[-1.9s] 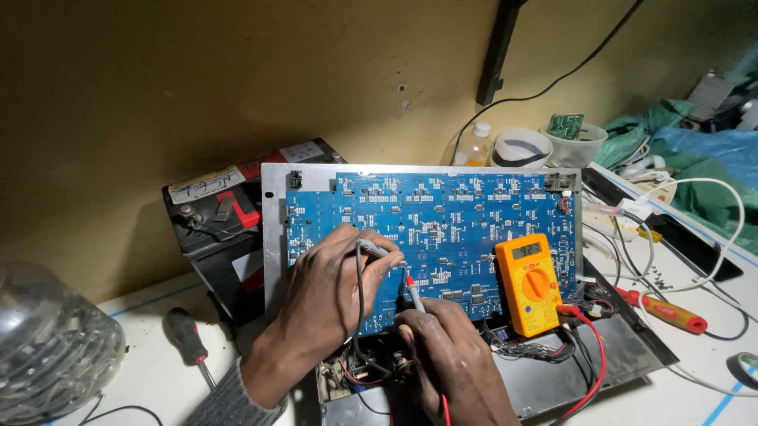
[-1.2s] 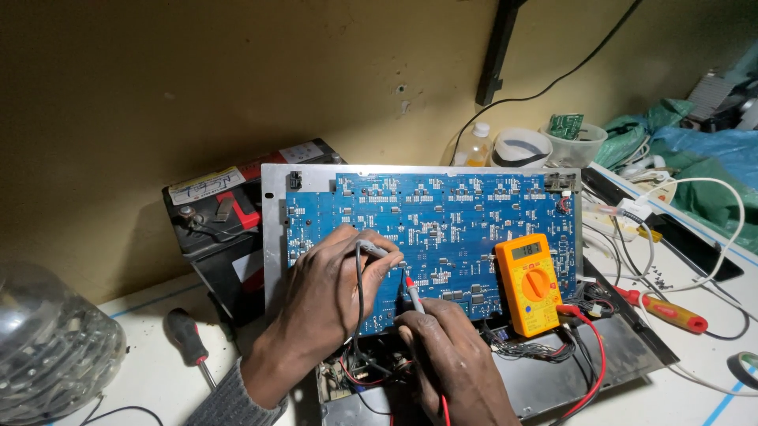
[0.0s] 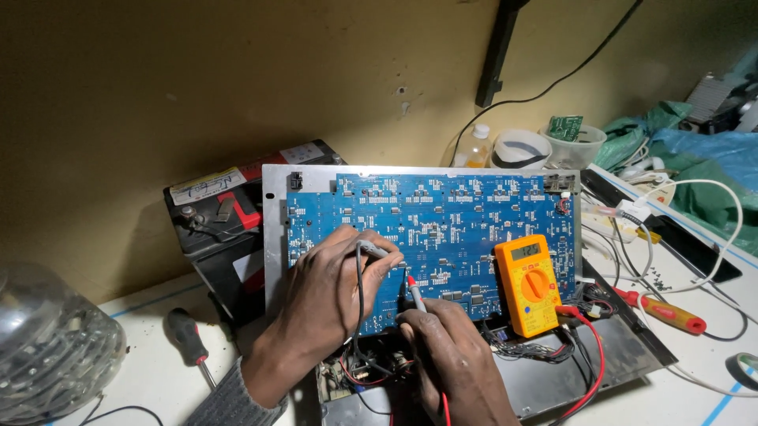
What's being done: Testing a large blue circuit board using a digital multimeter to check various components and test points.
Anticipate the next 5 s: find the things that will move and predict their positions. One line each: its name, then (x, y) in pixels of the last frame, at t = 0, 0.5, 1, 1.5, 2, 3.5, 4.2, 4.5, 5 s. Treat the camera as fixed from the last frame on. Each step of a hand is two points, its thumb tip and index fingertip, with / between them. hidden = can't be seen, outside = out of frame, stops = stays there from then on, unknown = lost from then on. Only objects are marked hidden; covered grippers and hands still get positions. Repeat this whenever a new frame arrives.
grey multimeter probe with red tip and lead: (419, 302) (417, 302) (456, 298) stops
right hand: (404, 333)/(401, 315) (402, 334)/(396, 317) (441, 330)/(437, 311) stops

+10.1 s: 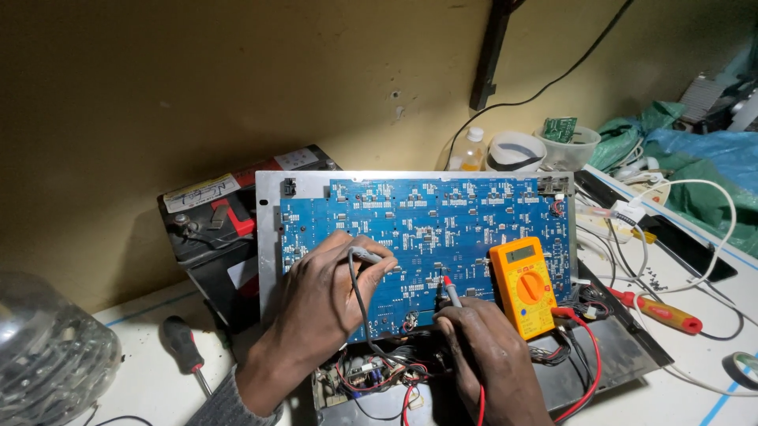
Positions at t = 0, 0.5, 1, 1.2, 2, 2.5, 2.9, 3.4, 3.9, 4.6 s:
grey multimeter probe with red tip and lead: (456, 302) (446, 311) stops
right hand: (443, 328)/(439, 316) (433, 341)/(426, 327) (430, 342)/(427, 336) stops

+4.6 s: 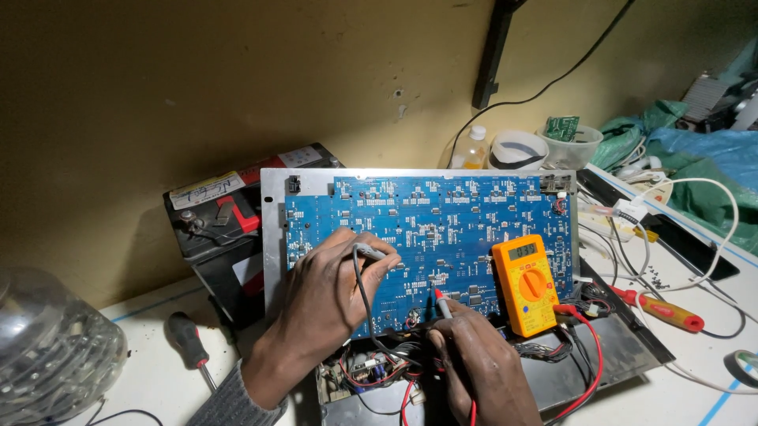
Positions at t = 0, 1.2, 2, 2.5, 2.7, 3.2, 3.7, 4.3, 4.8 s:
grey multimeter probe with red tip and lead: (447, 312) (447, 313) (447, 312) (448, 312) (448, 312) (449, 311) (449, 312) (449, 315) (463, 330)
right hand: (434, 337)/(433, 335) (435, 336)/(435, 334) (435, 336)/(434, 333) (435, 337)/(433, 332) (436, 335)/(433, 330) (436, 335)/(434, 330) (436, 335)/(433, 330) (436, 337)/(434, 330) (457, 353)/(455, 326)

